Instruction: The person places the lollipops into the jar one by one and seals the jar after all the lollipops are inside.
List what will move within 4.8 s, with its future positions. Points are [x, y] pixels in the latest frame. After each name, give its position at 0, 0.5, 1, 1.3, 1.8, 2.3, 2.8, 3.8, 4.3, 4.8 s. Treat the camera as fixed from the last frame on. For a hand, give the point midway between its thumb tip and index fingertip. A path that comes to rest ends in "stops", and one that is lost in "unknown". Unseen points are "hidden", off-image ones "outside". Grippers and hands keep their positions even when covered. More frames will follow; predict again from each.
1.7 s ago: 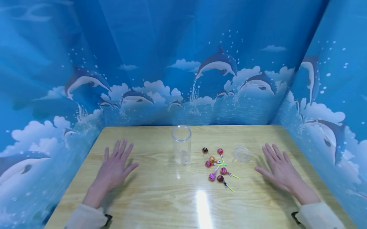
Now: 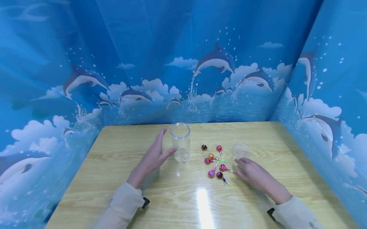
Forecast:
pink-red lollipop with yellow stick: [224, 169] [224, 169] [224, 168] [223, 168] [224, 167] [225, 155] [221, 139] [197, 126] [186, 126] [182, 130]
left hand: [170, 137] [179, 138] stops
right hand: [234, 167] [233, 174] [233, 174] [232, 172] [232, 165] [235, 154] [231, 137] [207, 122] [196, 123] [190, 123]

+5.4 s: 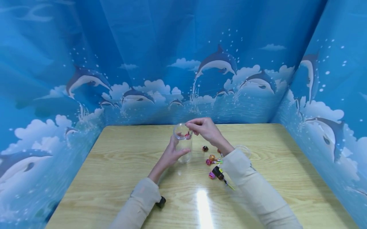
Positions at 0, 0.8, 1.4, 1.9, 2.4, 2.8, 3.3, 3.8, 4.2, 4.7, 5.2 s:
pink-red lollipop with yellow stick: [188, 135] [180, 149] stops
red lollipop with green stick: [219, 151] [219, 151] [219, 151] [219, 151] [219, 151] [219, 151] [221, 151] [222, 151] [227, 142] [231, 132] [222, 132]
right hand: [186, 124] [198, 126] [219, 135] [227, 146] [225, 155] [224, 157] [223, 158] [227, 160] [232, 150] [237, 139] [231, 131]

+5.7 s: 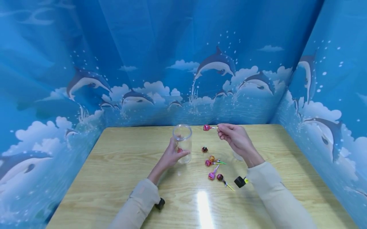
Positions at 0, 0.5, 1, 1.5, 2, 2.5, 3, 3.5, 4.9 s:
red lollipop with green stick: [208, 128] [195, 126] [186, 126] [183, 128] [183, 142] [184, 159] stops
right hand: [217, 126] [204, 123] [193, 123] [188, 121] [182, 121] [196, 123] [216, 136] [223, 149] [221, 165]

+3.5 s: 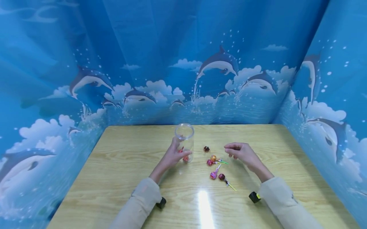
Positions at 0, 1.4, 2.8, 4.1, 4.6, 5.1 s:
orange lollipop with green stick: [214, 158] [214, 158] [217, 157] [217, 131] [206, 126] [195, 124]
right hand: [225, 148] [223, 164] [227, 158] [228, 132] [216, 126] [205, 123]

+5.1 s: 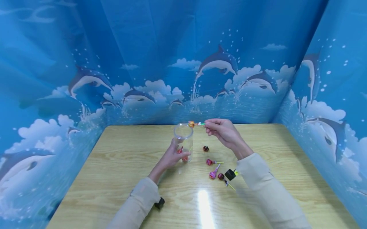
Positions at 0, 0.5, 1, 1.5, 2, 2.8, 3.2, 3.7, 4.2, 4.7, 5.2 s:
orange lollipop with green stick: [194, 124] [186, 126] [184, 134] [185, 142] [185, 150] stops
right hand: [204, 123] [197, 124] [188, 125] [187, 126] [202, 127] [222, 149] [223, 159] [221, 162] [220, 164] [222, 164] [224, 159]

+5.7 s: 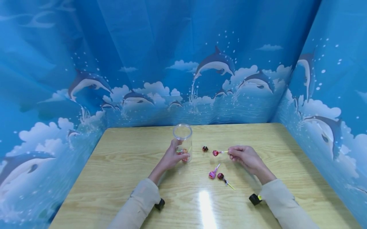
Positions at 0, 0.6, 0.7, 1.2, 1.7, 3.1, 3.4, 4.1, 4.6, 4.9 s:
pink-red lollipop with yellow stick: [217, 153] [224, 140] [223, 137] [215, 129] [202, 125] [186, 132] [187, 149] hidden hidden hidden
right hand: [228, 152] [236, 139] [235, 136] [226, 127] [214, 122] [190, 123] [187, 124] [210, 137] [224, 158] [226, 169]

